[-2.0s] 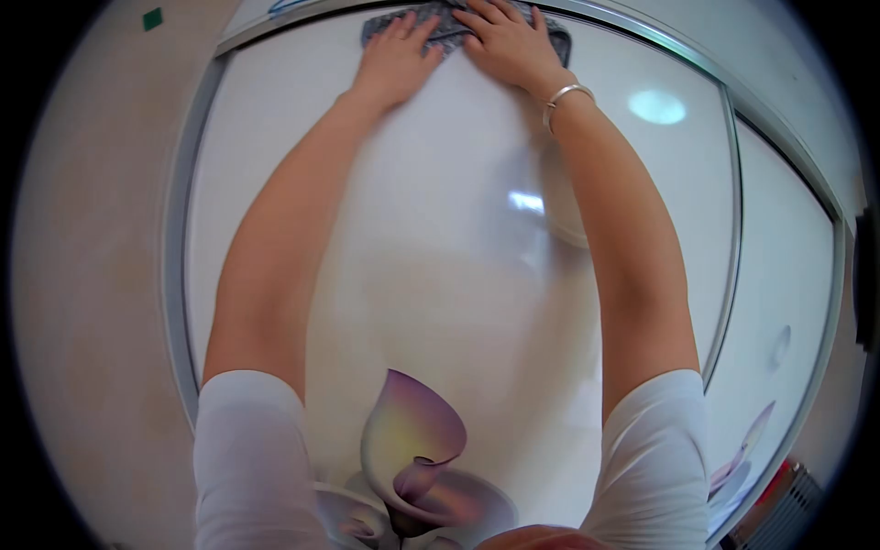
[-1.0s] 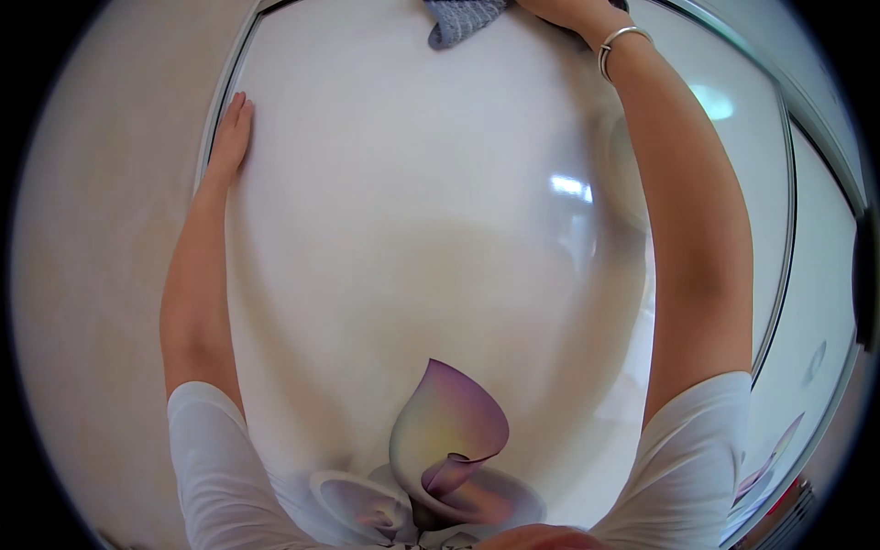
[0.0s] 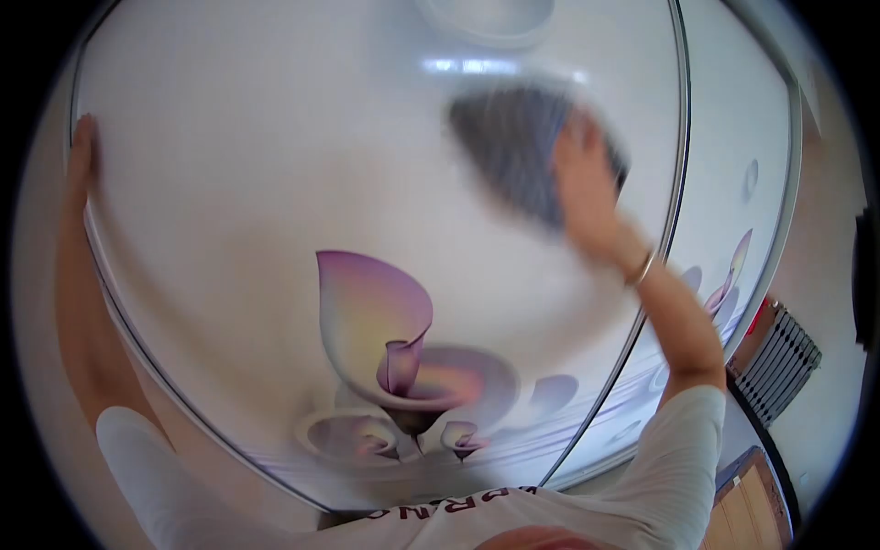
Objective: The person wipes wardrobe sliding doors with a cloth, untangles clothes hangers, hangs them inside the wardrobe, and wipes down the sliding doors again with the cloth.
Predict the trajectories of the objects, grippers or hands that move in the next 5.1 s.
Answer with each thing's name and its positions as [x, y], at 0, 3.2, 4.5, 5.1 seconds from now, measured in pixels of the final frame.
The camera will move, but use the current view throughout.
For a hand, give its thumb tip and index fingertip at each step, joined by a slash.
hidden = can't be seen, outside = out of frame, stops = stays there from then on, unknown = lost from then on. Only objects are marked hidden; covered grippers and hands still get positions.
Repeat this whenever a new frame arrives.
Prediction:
gray cleaning cloth: [533, 148] [470, 367] [516, 473] [464, 443]
left hand: [88, 120]/[91, 123] [475, 352]/[486, 337] [505, 489]/[507, 479] [439, 449]/[437, 442]
right hand: [537, 187]/[526, 137] [531, 348]/[511, 334] [537, 476]/[523, 473] [467, 455]/[454, 450]

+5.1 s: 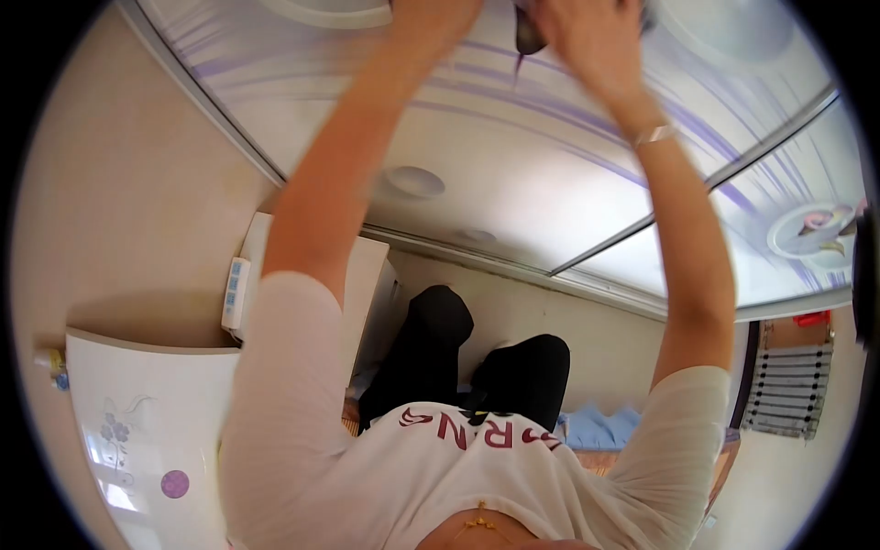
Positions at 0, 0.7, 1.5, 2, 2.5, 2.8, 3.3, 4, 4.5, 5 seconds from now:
gray cleaning cloth: [529, 11] outside [245, 67] [312, 187] [346, 216] [354, 219] [451, 231] [444, 216] [482, 205] [482, 236]
left hand: [471, 12]/outside outside [230, 36]/[204, 40] [302, 188]/[306, 193] [316, 201]/[322, 197] [332, 209]/[338, 204] [417, 216]/[424, 207] [437, 211]/[435, 220] [462, 201]/[480, 198] [480, 219]/[494, 218]
right hand: [523, 49]/[503, 8] outside [499, 57]/[477, 20] [545, 55]/[555, 30] [559, 64]/[579, 37] [483, 62]/[486, 18] [492, 71]/[491, 27] [505, 85]/[486, 65] [493, 233]/[483, 220] [501, 244]/[495, 231]

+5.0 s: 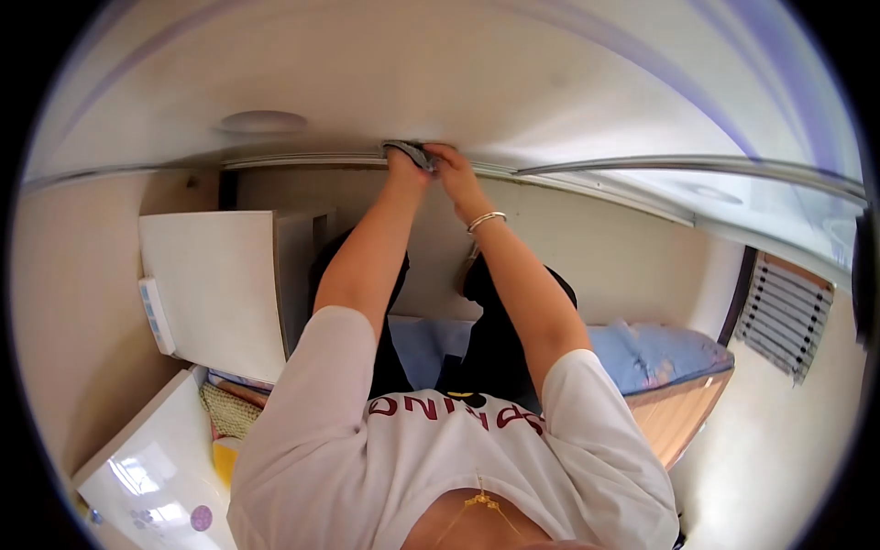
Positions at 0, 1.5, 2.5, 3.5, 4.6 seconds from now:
gray cleaning cloth: [410, 154] [544, 162] [435, 173] [339, 176] [505, 177]
left hand: [403, 130]/[425, 124] [511, 146]/[522, 149] [458, 162]/[463, 161] [328, 137]/[334, 127] [534, 155]/[540, 151]
right hand: [439, 166]/[428, 146] [616, 188]/[667, 168] [635, 182]/[664, 167] [625, 170]/[682, 168] [632, 191]/[693, 177]

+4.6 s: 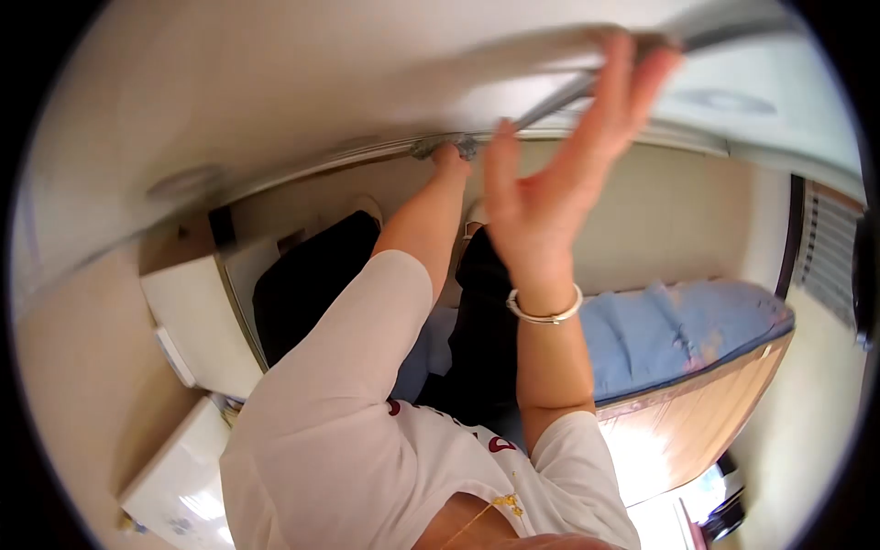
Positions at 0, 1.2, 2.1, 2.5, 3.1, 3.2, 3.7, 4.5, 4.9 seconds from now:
gray cleaning cloth: [445, 146] [590, 297] [650, 246] [698, 207] [670, 149] [673, 150] [643, 141] [530, 141] [558, 152]
left hand: [472, 109]/[482, 102] [547, 383]/[573, 344] [720, 312]/[699, 300] [716, 276]/[702, 275] [702, 274]/[690, 278] [698, 277]/[685, 281] [682, 279]/[673, 283] [561, 238]/[560, 245] [574, 195]/[570, 194]
right hand: [509, 113]/[613, 30] [600, 315]/[612, 294] [663, 241]/[658, 235] [708, 207]/[709, 205] [673, 156]/[677, 148] [681, 159]/[685, 151] [639, 144]/[640, 133] [520, 146]/[524, 133] [571, 158]/[572, 157]

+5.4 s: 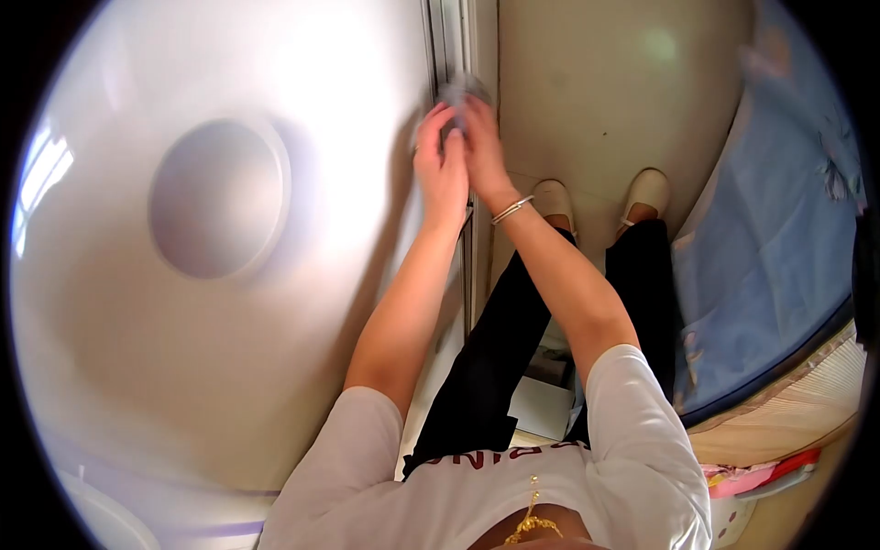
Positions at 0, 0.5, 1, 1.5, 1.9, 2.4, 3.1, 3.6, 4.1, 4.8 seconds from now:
gray cleaning cloth: [463, 103] [446, 104] [500, 40] outside hidden outside outside hidden outside [438, 107]
white floral sliding wardrobe door: [186, 302] [186, 302] [186, 302] [186, 302] [186, 302] [186, 302] [186, 302] [186, 302] [186, 302] [86, 147]
left hand: [455, 134]/[452, 109] [438, 135]/[419, 110] outside outside unknown
right hand: [448, 136]/[450, 107] [435, 135]/[436, 117] [546, 96]/[525, 75] [528, 119]/[517, 96] outside [250, 17]/outside [206, 17]/outside [211, 36]/outside [208, 47]/outside [253, 142]/[268, 56]

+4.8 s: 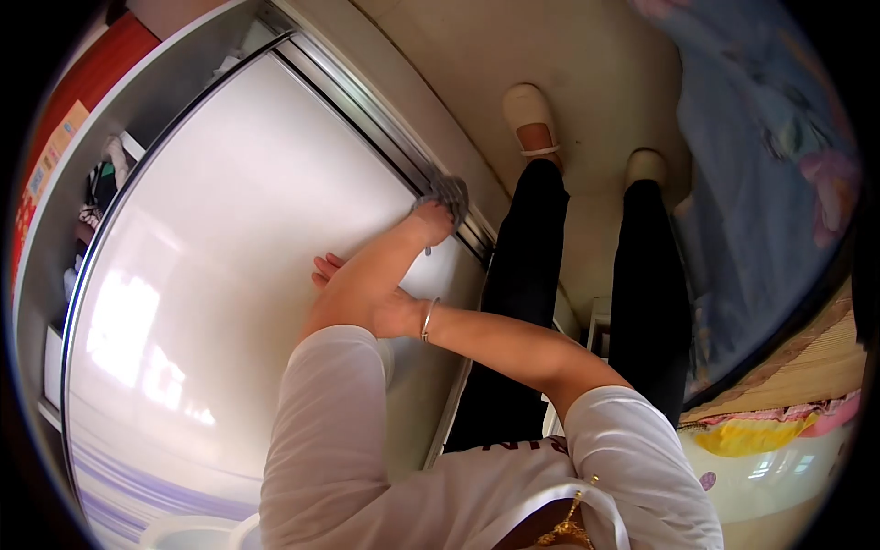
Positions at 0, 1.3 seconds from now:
gray cleaning cloth: [444, 202] [446, 179]
left hand: [438, 235]/[441, 232] [470, 189]/[465, 185]
right hand: [342, 318]/[322, 277] [323, 302]/[304, 261]

